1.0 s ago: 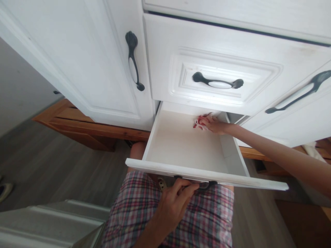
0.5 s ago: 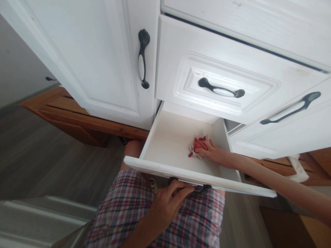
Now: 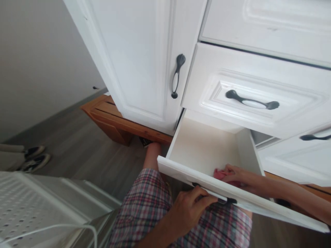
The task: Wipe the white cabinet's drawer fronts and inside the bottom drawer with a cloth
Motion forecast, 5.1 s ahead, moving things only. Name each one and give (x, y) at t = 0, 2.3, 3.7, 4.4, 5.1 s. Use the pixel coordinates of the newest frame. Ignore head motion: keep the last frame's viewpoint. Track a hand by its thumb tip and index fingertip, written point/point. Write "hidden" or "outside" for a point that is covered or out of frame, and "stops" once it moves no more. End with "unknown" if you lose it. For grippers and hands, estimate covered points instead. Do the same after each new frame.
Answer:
pink and white patterned cloth: (223, 176) hidden hidden (197, 119) hidden
white drawer with black handle: (215, 171) (211, 166) (207, 167) (206, 166) (209, 165)
left hand: (206, 203)/(216, 199) (203, 203)/(213, 200) (200, 201)/(210, 198) (198, 199)/(210, 198) (198, 198)/(211, 197)

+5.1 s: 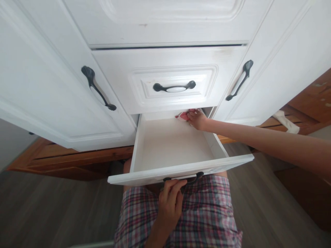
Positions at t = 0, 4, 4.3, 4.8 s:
pink and white patterned cloth: hidden (229, 182) (238, 167) (203, 115)
white drawer with black handle: (177, 154) (175, 127) stops
left hand: (176, 189)/(185, 182) (174, 136)/(175, 126) (174, 137)/(175, 125) (166, 167)/(169, 161)

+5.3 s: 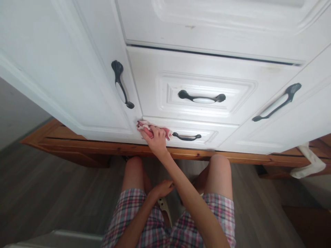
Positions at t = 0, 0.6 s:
pink and white patterned cloth: (153, 130) (208, 145)
right hand: (147, 135)/(140, 131) (201, 145)/(203, 142)

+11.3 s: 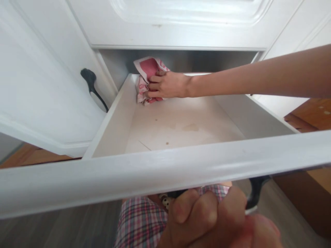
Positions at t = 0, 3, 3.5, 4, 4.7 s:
pink and white patterned cloth: (150, 79) (236, 163) (221, 152) (184, 130) (118, 91)
right hand: (158, 96)/(161, 103) (245, 173)/(235, 155) (251, 162)/(229, 147) unknown

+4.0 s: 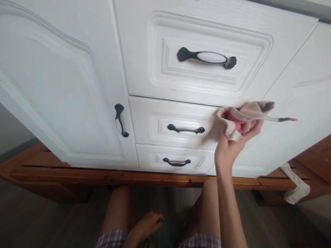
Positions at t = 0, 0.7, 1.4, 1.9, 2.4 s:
pink and white patterned cloth: (182, 161) (135, 119) (235, 135) (144, 116) (161, 198)
left hand: (160, 226)/(164, 225) (157, 227)/(160, 223) (159, 227)/(162, 223) (157, 221)/(159, 218) (143, 192)/(150, 185)

